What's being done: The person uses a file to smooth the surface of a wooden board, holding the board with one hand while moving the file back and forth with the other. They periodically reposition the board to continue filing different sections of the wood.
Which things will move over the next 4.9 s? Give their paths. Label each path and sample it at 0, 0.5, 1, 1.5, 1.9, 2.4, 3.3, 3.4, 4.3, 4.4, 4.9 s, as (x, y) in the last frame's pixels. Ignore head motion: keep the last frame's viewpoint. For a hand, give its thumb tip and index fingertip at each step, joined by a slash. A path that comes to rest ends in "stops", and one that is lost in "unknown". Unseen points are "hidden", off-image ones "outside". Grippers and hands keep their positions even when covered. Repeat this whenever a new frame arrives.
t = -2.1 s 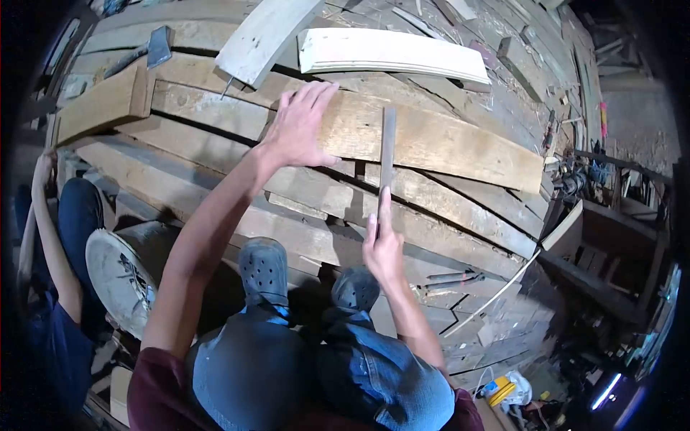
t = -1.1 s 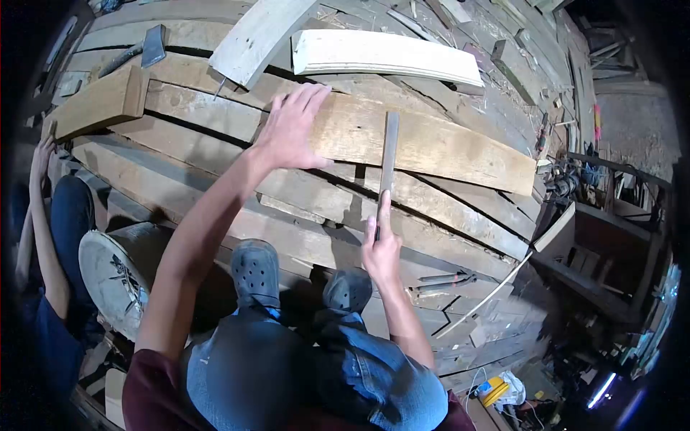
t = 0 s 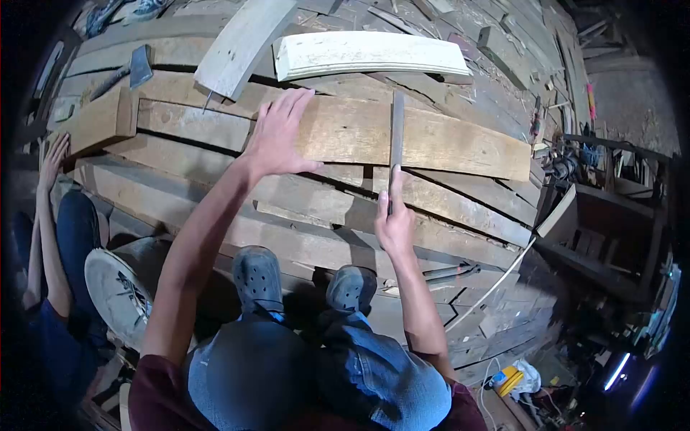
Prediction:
flat metal file: (396, 154) (398, 158) (396, 175) (394, 177) (357, 177) (355, 167) (357, 176) (359, 157) (360, 171) stops
long light-brown wooden board: (404, 136) (413, 138) (413, 138) (407, 141) (381, 141) stops
left hand: (314, 161)/(311, 91) (314, 160)/(313, 90) (314, 160)/(312, 90) (301, 164)/(315, 100) (258, 170)/(254, 95) (265, 170)/(257, 93) (306, 168)/(314, 100) stops
right hand: (382, 197)/(400, 168) (382, 197)/(399, 169) (383, 215)/(399, 187) (383, 221)/(399, 190) (349, 226)/(363, 193) (346, 217)/(362, 182) (348, 226)/(364, 191) (348, 208)/(365, 172) (348, 223)/(365, 187) (348, 223)/(366, 187) (341, 226)/(363, 190)

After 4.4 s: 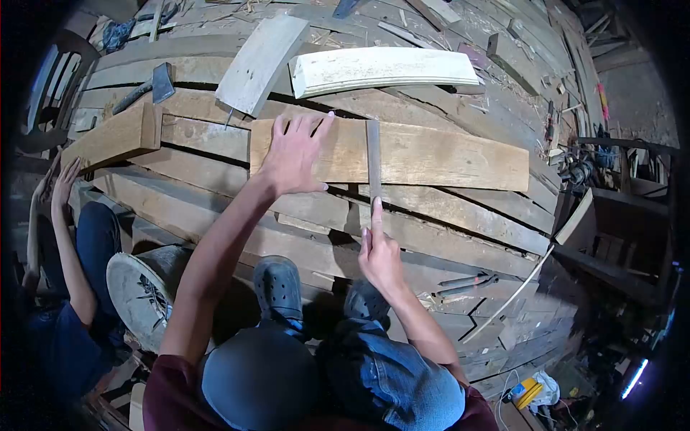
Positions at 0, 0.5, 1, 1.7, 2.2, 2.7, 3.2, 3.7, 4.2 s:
flat metal file: (375, 183) (372, 185) (367, 195) (368, 183) (367, 180) (376, 175) (380, 177) (370, 177) (363, 190)
right hand: (365, 233)/(381, 198) (358, 236)/(379, 201) (354, 246)/(374, 210) (360, 235)/(376, 199) (363, 235)/(376, 197) (372, 225)/(384, 189) (373, 228)/(389, 191) (360, 227)/(377, 190) (354, 241)/(372, 205)

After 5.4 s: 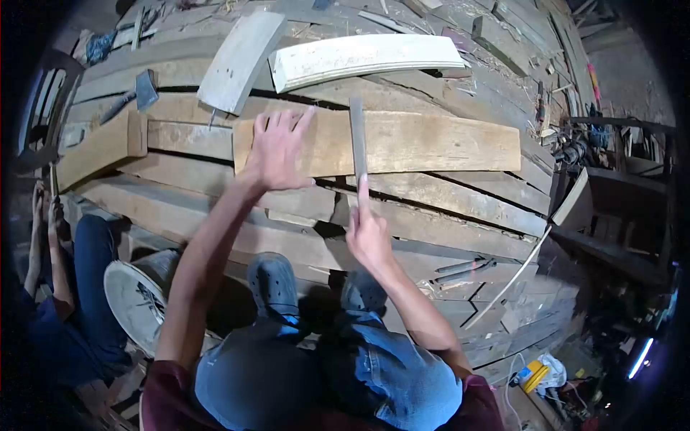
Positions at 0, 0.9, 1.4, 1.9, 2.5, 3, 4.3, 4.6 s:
flat metal file: (360, 162) (387, 150) (404, 169) (419, 181) (438, 167) (430, 173) (461, 180) (498, 199)
long light-brown wooden board: (383, 142) (388, 142) (386, 142) (395, 142) (397, 140) (398, 142) stops
left hand: (310, 178)/(309, 106) (345, 177)/(339, 105) (339, 176)/(339, 105) stops
right hand: (353, 215)/(370, 177) (379, 201)/(396, 165) (395, 217)/(409, 183) (407, 224)/(424, 192) (424, 210)/(441, 182) (424, 215)/(437, 187) (453, 215)/(467, 192) (478, 225)/(492, 208)

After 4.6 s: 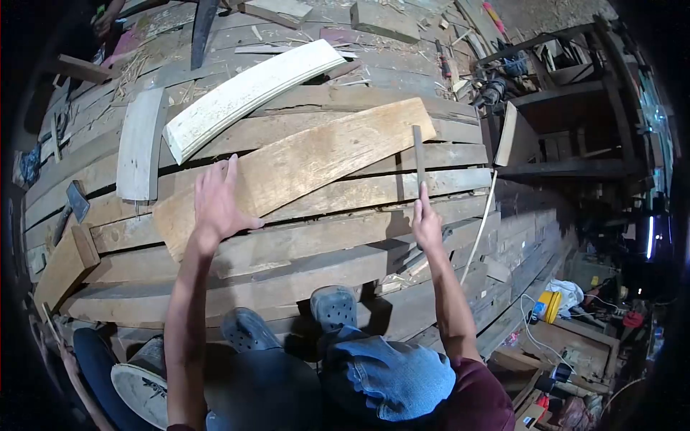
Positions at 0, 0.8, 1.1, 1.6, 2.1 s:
flat metal file: (420, 173) (432, 167) (414, 171) (401, 155) (403, 148)
right hand: (411, 207)/(418, 184) (426, 192)/(434, 172) (417, 202)/(422, 179) (398, 188)/(401, 164) (393, 180)/(400, 156)

